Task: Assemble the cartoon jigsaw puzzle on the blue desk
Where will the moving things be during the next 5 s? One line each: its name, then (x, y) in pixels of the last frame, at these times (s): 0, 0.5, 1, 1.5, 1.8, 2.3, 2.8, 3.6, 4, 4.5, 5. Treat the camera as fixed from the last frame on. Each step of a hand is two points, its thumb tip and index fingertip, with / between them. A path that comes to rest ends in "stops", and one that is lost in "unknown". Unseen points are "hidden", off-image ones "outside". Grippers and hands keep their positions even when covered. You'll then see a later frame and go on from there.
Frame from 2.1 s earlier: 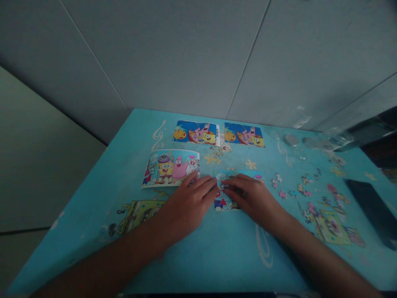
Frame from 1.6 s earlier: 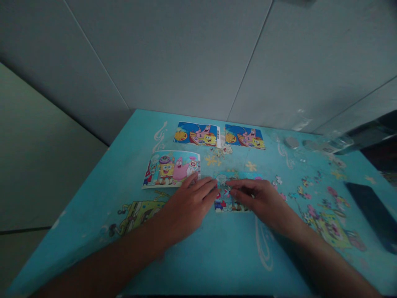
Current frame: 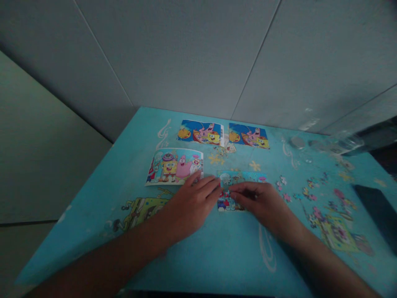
white and purple puzzle piece: (227, 194) (227, 192) (235, 195) (252, 177) (238, 185) (237, 182) (235, 181) (239, 179) (235, 182) (234, 183) (239, 180)
right hand: (231, 195)/(227, 194) (232, 193)/(225, 190) (241, 194)/(234, 193) (256, 177)/(251, 179) (244, 184)/(239, 186) (243, 181)/(238, 182) (241, 181)/(236, 181) (246, 179)/(239, 177) (238, 186)/(234, 180) (238, 186)/(230, 181) (243, 181)/(239, 179)

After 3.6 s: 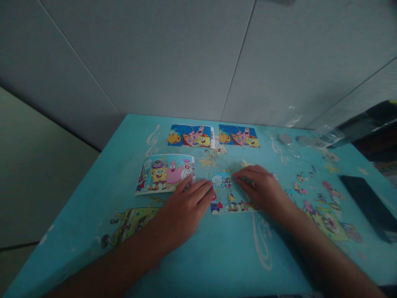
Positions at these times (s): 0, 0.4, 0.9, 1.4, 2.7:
right hand: (237, 179)/(231, 178) (231, 187)/(226, 181) (230, 187)/(222, 182) (235, 181)/(231, 180) (236, 178)/(237, 179)

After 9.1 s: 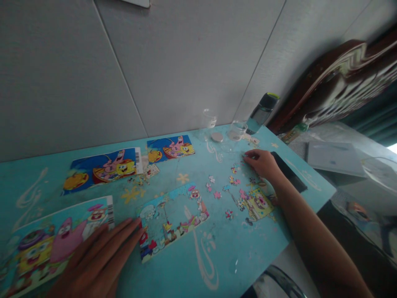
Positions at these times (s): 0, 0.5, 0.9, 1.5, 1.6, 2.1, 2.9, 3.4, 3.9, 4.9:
blue puzzle piece: (244, 156) (191, 195) (151, 214) (156, 216) (157, 217) (152, 225) (149, 231) stops
left hand: (118, 263)/(146, 236) (119, 258)/(149, 233) (121, 255)/(149, 231) (133, 253)/(149, 230) stops
right hand: (246, 158)/(246, 156) (201, 196)/(191, 197) (161, 214)/(146, 219) (165, 220)/(156, 216) (164, 221)/(155, 217) (158, 227)/(153, 226) (156, 233)/(150, 233) (156, 233)/(150, 232) (159, 234)/(148, 233) (156, 232)/(152, 228)

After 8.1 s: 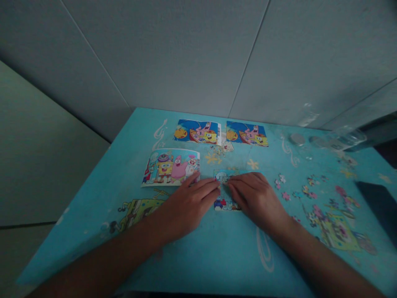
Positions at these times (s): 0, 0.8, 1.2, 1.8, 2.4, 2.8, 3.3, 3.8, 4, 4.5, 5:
blue puzzle piece: (225, 185) (221, 181) (224, 180) (245, 176) (243, 179) (243, 179) (243, 179) (240, 181) (239, 182) (239, 181) (243, 177)
left hand: (211, 200)/(222, 195) (213, 199)/(223, 193) (214, 194)/(222, 185) (215, 192)/(224, 185) (211, 192)/(225, 184) stops
right hand: (232, 187)/(228, 188) (228, 192)/(221, 184) (230, 187)/(224, 180) (253, 173)/(245, 178) (245, 184)/(239, 178) (245, 183)/(241, 177) (245, 183)/(241, 179) (243, 186)/(239, 178) (243, 187)/(238, 178) (242, 187)/(237, 178) (246, 182)/(240, 173)

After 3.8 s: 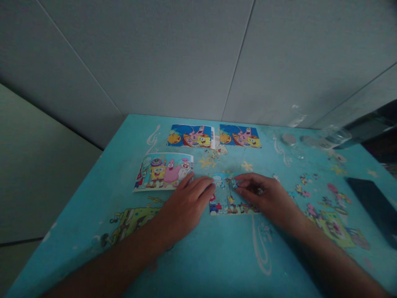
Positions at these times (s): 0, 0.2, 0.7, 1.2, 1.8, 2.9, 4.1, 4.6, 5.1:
blue puzzle piece: (234, 184) (234, 185) (233, 184) (238, 179) (224, 216) (224, 215) hidden hidden (213, 210)
left hand: (206, 196)/(218, 189) (206, 197)/(217, 189) (205, 196)/(218, 188) (205, 197)/(218, 190) (218, 217)/(229, 210) (220, 221)/(228, 212) unknown
right hand: (238, 188)/(234, 181) (237, 189)/(233, 180) (237, 189)/(232, 181) (241, 184)/(234, 175) (230, 223)/(219, 212) (227, 225)/(214, 207) (372, 226)/(362, 219) (351, 201)/(340, 196) (317, 195)/(308, 189)

